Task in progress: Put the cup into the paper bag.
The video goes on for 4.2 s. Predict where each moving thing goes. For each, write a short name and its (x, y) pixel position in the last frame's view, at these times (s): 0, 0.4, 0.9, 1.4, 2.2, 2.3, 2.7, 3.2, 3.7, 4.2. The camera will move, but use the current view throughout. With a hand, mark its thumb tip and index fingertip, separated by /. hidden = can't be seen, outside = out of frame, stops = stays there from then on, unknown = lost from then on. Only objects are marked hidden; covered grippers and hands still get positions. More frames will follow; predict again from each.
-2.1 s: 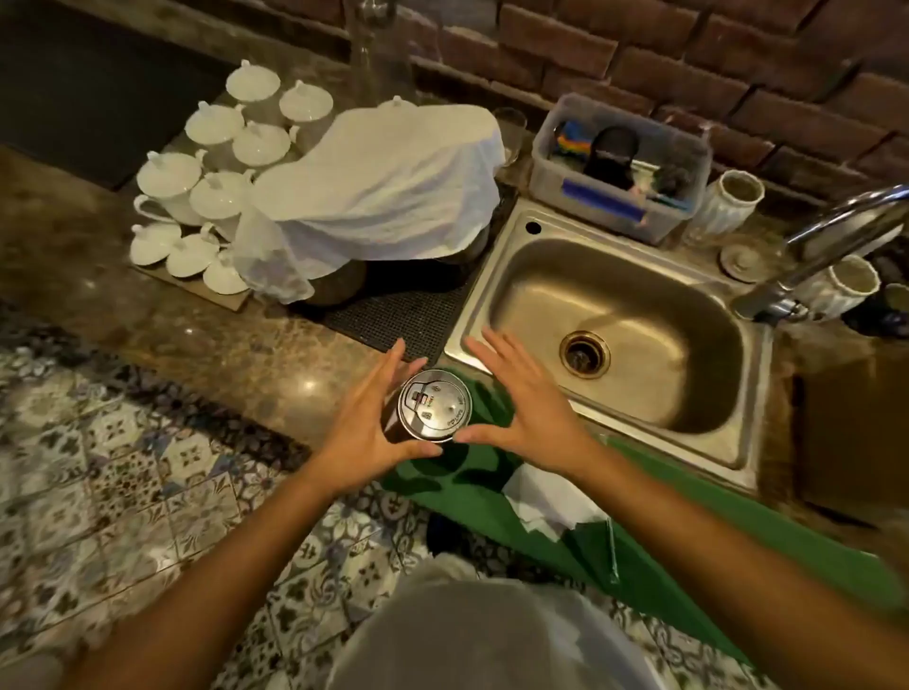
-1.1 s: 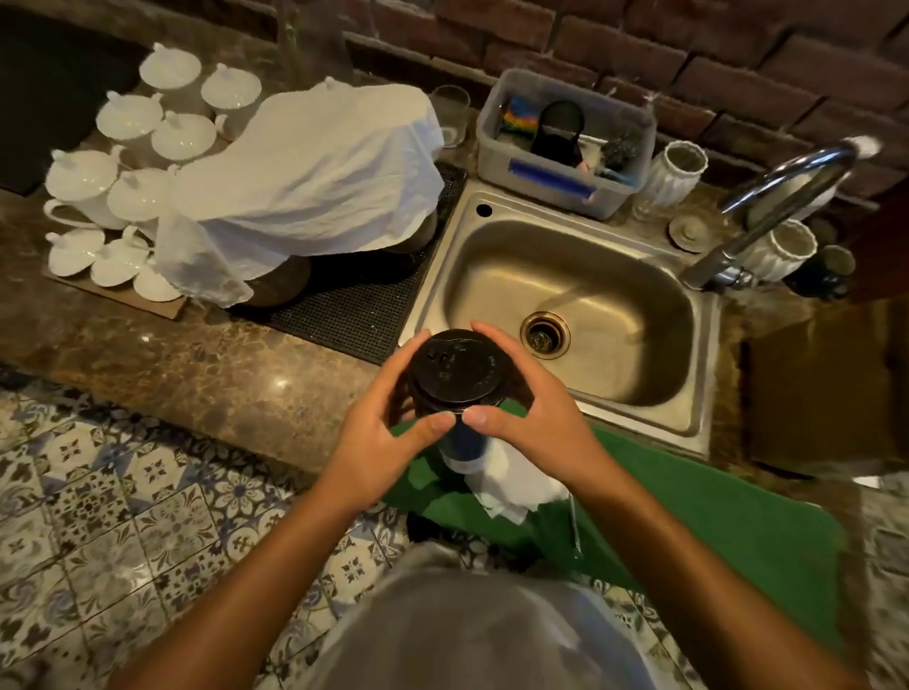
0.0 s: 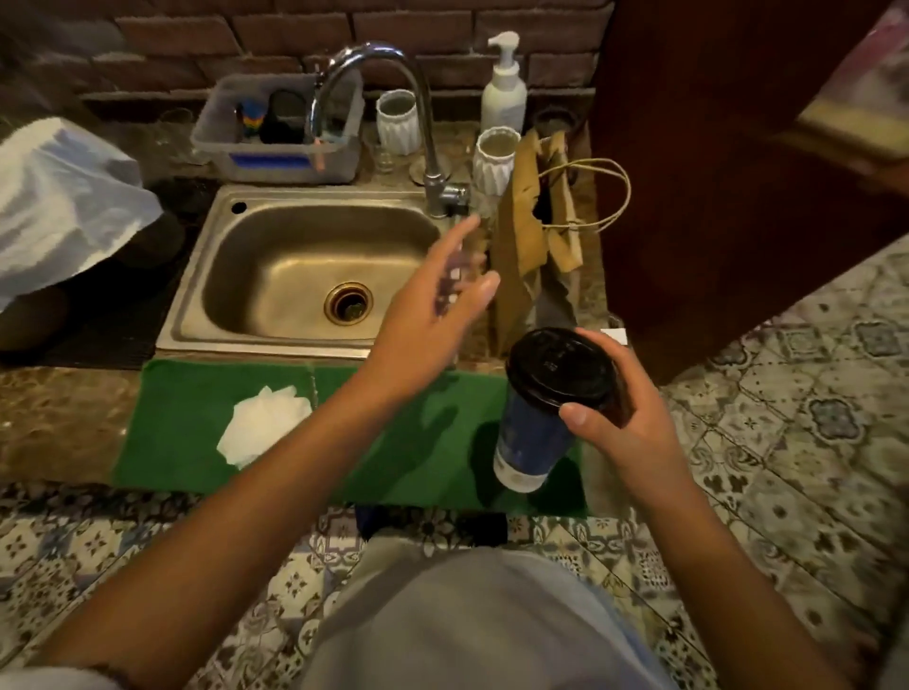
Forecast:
blue paper cup with black lid: (547, 405) (619, 404) (655, 370) (672, 268) (564, 316) (549, 340) (529, 386) (457, 378) (444, 366) (440, 367)
brown paper bag with handles: (537, 242) (534, 253) (521, 272) (504, 350) (498, 383) (493, 387) (496, 385) (481, 377) (475, 373) (474, 371)
left hand: (490, 275)/(477, 218) (561, 202)/(523, 126) (499, 232)/(477, 163) (470, 306)/(449, 244) (428, 350)/(409, 291) (427, 356)/(410, 295) (422, 369)/(432, 307) (379, 366)/(364, 288) (359, 355)/(345, 281) (359, 351)/(343, 283)
right hand: (557, 406)/(573, 332) (644, 407)/(664, 334) (710, 349)/(715, 289) (780, 244)/(744, 177) (571, 347)/(603, 245) (542, 389)/(570, 269) (528, 439)/(502, 321) (454, 408)/(432, 326) (444, 391)/(418, 317) (437, 385)/(416, 326)

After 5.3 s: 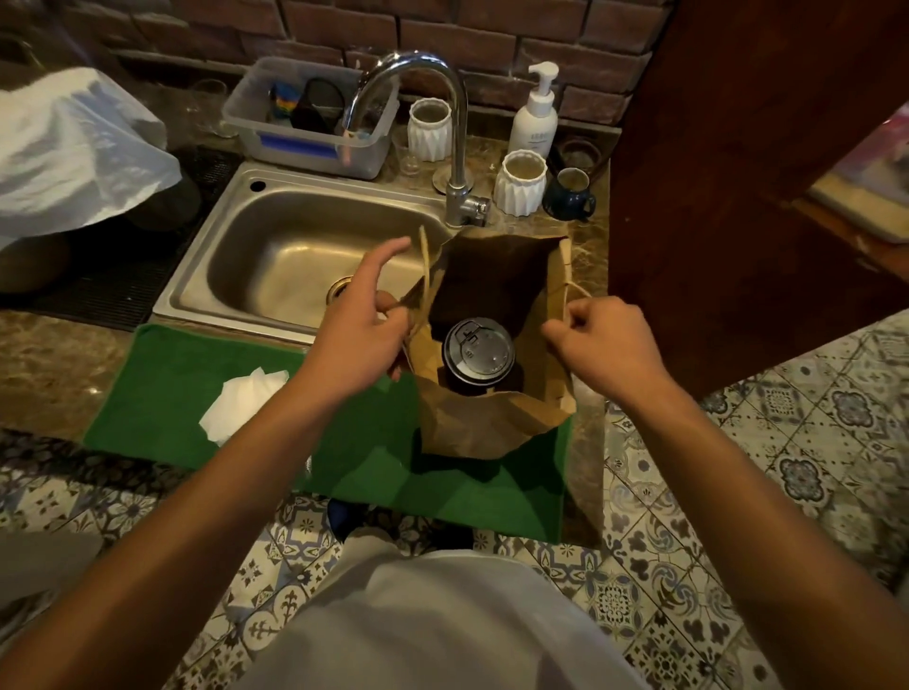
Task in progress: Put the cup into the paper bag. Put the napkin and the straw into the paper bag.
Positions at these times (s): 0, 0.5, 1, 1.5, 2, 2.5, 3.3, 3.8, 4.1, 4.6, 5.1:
brown paper bag with handles: (490, 356) (532, 329) (521, 322) (539, 315) (539, 315) (539, 315) (539, 315) (539, 315) (539, 315) (527, 334) (517, 339)
white paper napkins: (241, 403) (241, 403) (241, 403) (241, 403) (241, 403) (245, 405) (198, 334) (323, 310) (475, 300) (689, 260) (632, 218)
plastic-wrapped straw: (307, 398) (307, 398) (307, 398) (307, 398) (307, 398) (307, 400) (309, 316) (492, 269) (650, 277) (868, 275) (793, 256)
left hand: (406, 310)/(410, 239) (462, 267)/(453, 212) (478, 269)/(455, 223) (231, 354)/(204, 307) (213, 384)/(185, 347) (236, 391)/(238, 389) (212, 334)/(204, 287) (337, 306)/(324, 228) (465, 286)/(438, 199) (558, 320)/(540, 237) (489, 299)/(485, 216)
right hand: (546, 324)/(567, 350) (582, 299)/(594, 323) (570, 248)/(592, 255) (300, 283)/(320, 259) (291, 392)/(316, 381) (306, 414)/(318, 430) (246, 326)/(270, 312) (364, 320)/(369, 304) (495, 309)/(496, 288) (719, 254)/(711, 246) (655, 231)/(652, 224)

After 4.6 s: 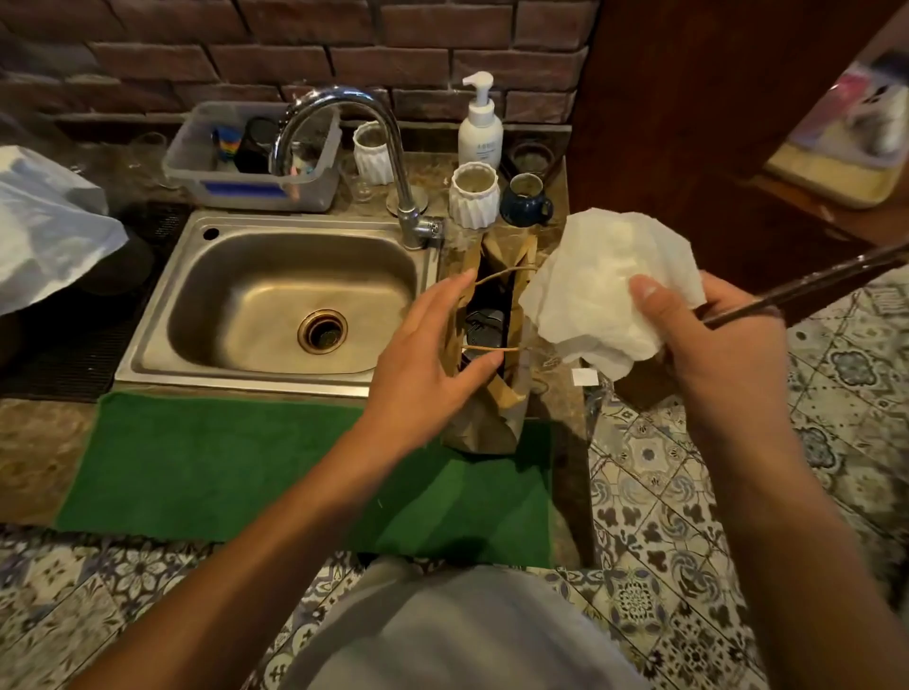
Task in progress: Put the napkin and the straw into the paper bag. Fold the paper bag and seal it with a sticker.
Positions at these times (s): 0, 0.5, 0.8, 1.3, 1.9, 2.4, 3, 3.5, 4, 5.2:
brown paper bag with handles: (490, 356) (484, 360) (493, 378) (508, 353) (505, 356) (507, 355) (508, 353) (495, 356) (483, 354) (469, 368)
white paper napkins: (611, 289) (551, 246) (476, 287) (479, 367) (470, 372) (471, 392) hidden hidden hidden hidden
plastic-wrapped straw: (795, 289) (722, 269) (624, 283) (486, 310) (486, 309) (455, 344) (463, 336) hidden hidden hidden
left hand: (502, 353)/(472, 269) (435, 334)/(416, 253) (430, 340)/(406, 267) (415, 358)/(396, 273) (412, 363)/(388, 276) (417, 363)/(395, 276) (409, 354)/(385, 271) (406, 347)/(374, 266) (430, 336)/(407, 288) (408, 339)/(424, 313)
right hand: (644, 276)/(636, 268) (581, 254)/(579, 247) (505, 289)/(504, 277) (494, 362)/(511, 369) (476, 347)/(494, 355) (484, 376)/(495, 370) (470, 357)/(479, 374) (470, 345)/(463, 323) (499, 329)/(508, 364) (561, 275)/(559, 253)

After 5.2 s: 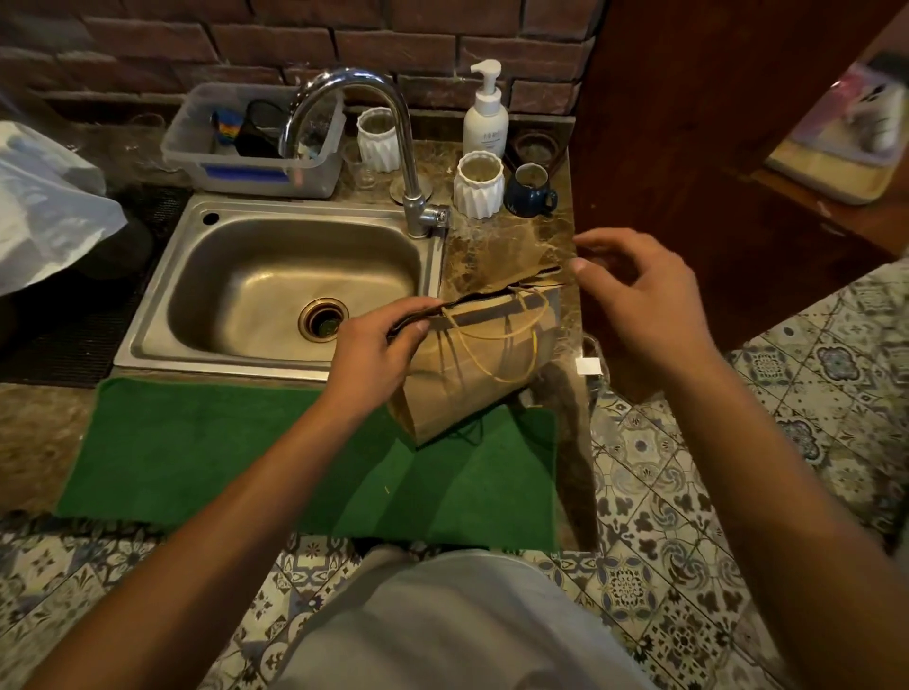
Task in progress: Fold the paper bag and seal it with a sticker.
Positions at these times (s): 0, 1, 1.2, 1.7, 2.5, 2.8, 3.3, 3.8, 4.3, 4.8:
brown paper bag with handles: (476, 356) (466, 368) (466, 368) (470, 374) (472, 378) (470, 375) (470, 376) (467, 369) stops
left hand: (423, 324)/(438, 298) (413, 329)/(427, 308) (414, 323)/(437, 302) (474, 342)/(455, 329) (462, 350)/(443, 345) (458, 343)/(444, 335) (464, 339)/(452, 337) (453, 332)/(444, 339) (450, 333)/(437, 345) (446, 342)/(435, 360)
right hand: (578, 261)/(575, 239) (474, 339)/(482, 314) (475, 341)/(482, 316) (478, 347)/(485, 325) (497, 360)/(519, 347) (489, 356)/(505, 342) (478, 341)/(499, 343) (576, 291)/(578, 288) (584, 363)/(598, 373) (594, 360)/(594, 371)

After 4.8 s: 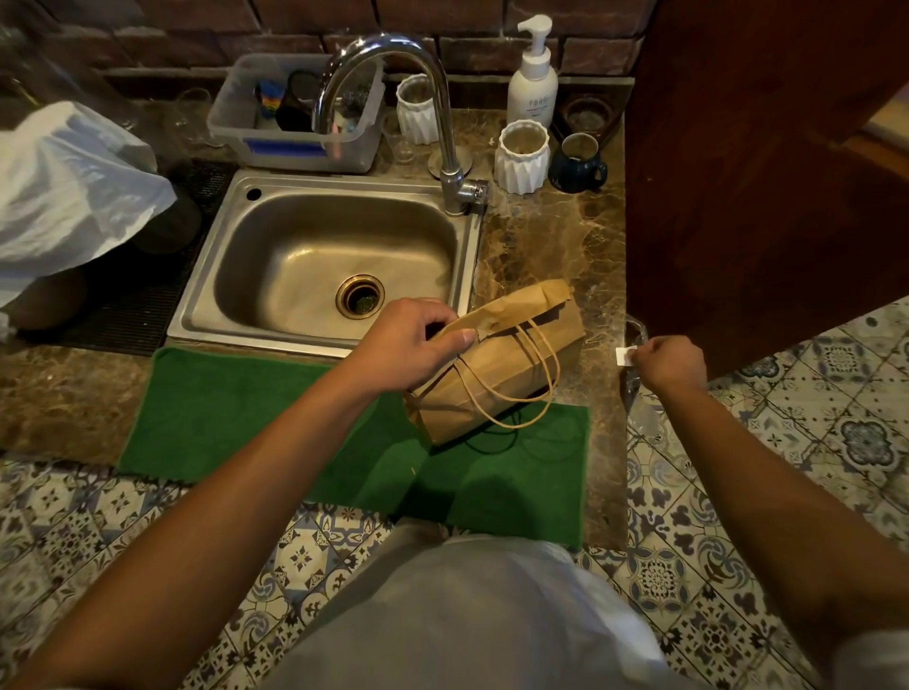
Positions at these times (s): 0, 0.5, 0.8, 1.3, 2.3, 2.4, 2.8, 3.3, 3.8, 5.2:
brown paper bag with handles: (493, 361) (490, 359) (490, 358) (492, 352) (485, 356) (485, 357) (480, 354) (475, 353) (473, 366) (507, 384)
small white sticker: (625, 356) (623, 355) (637, 321) (500, 330) (485, 329) (483, 332) (477, 327) (473, 332) (475, 337) (511, 353)
left hand: (474, 331)/(462, 349) (470, 330)/(463, 343) (470, 330)/(462, 346) (466, 329)/(474, 344) (465, 335)/(470, 347) (465, 337)/(472, 348) (457, 331)/(470, 332) (464, 313)/(468, 330) (473, 314)/(468, 328) (505, 334)/(487, 341)
right hand: (636, 351)/(636, 362) (633, 349)/(636, 361) (649, 320)/(654, 324) (492, 335)/(499, 341) (470, 334)/(484, 342) (466, 336)/(482, 345) (466, 325)/(493, 357) (466, 330)/(497, 358) (479, 310)/(506, 282) (502, 368)/(528, 337)

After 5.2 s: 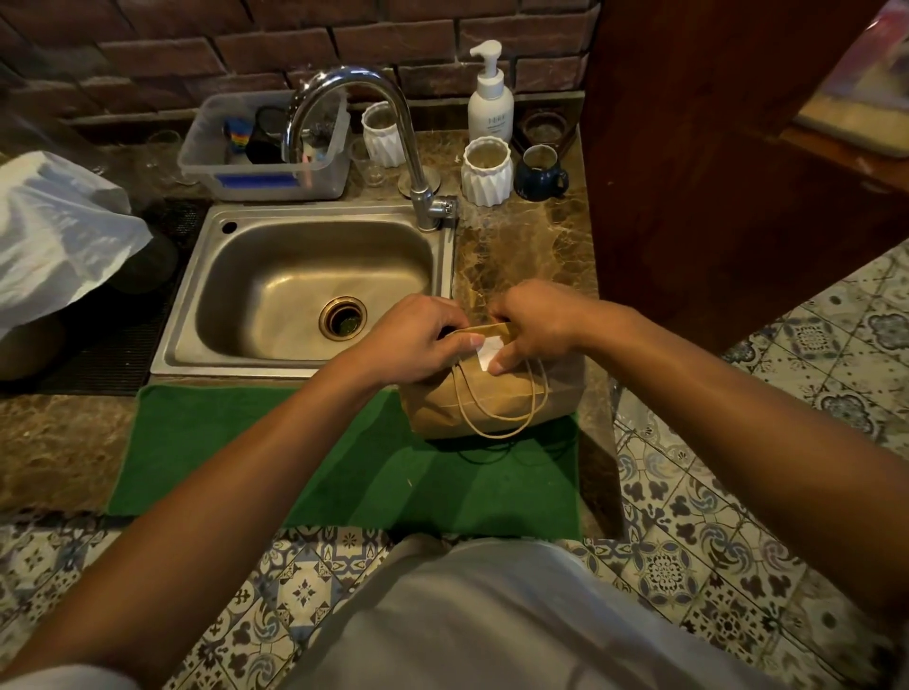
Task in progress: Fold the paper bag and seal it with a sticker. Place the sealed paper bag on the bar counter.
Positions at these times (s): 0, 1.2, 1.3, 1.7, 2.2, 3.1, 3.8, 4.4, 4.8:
brown paper bag with handles: (491, 384) (485, 376) (482, 376) (488, 374) (491, 366) (528, 412) outside hidden hidden
left hand: (484, 336)/(468, 345) (451, 355)/(440, 343) (434, 354)/(428, 349) (441, 344)/(439, 343) (426, 324)/(430, 311) (454, 335)/(478, 323) outside unknown
right hand: (485, 369)/(506, 338) (499, 344)/(506, 324) (509, 339)/(516, 323) (534, 325)/(529, 324) (547, 312)/(538, 294) (628, 370)/(618, 337) outside unknown

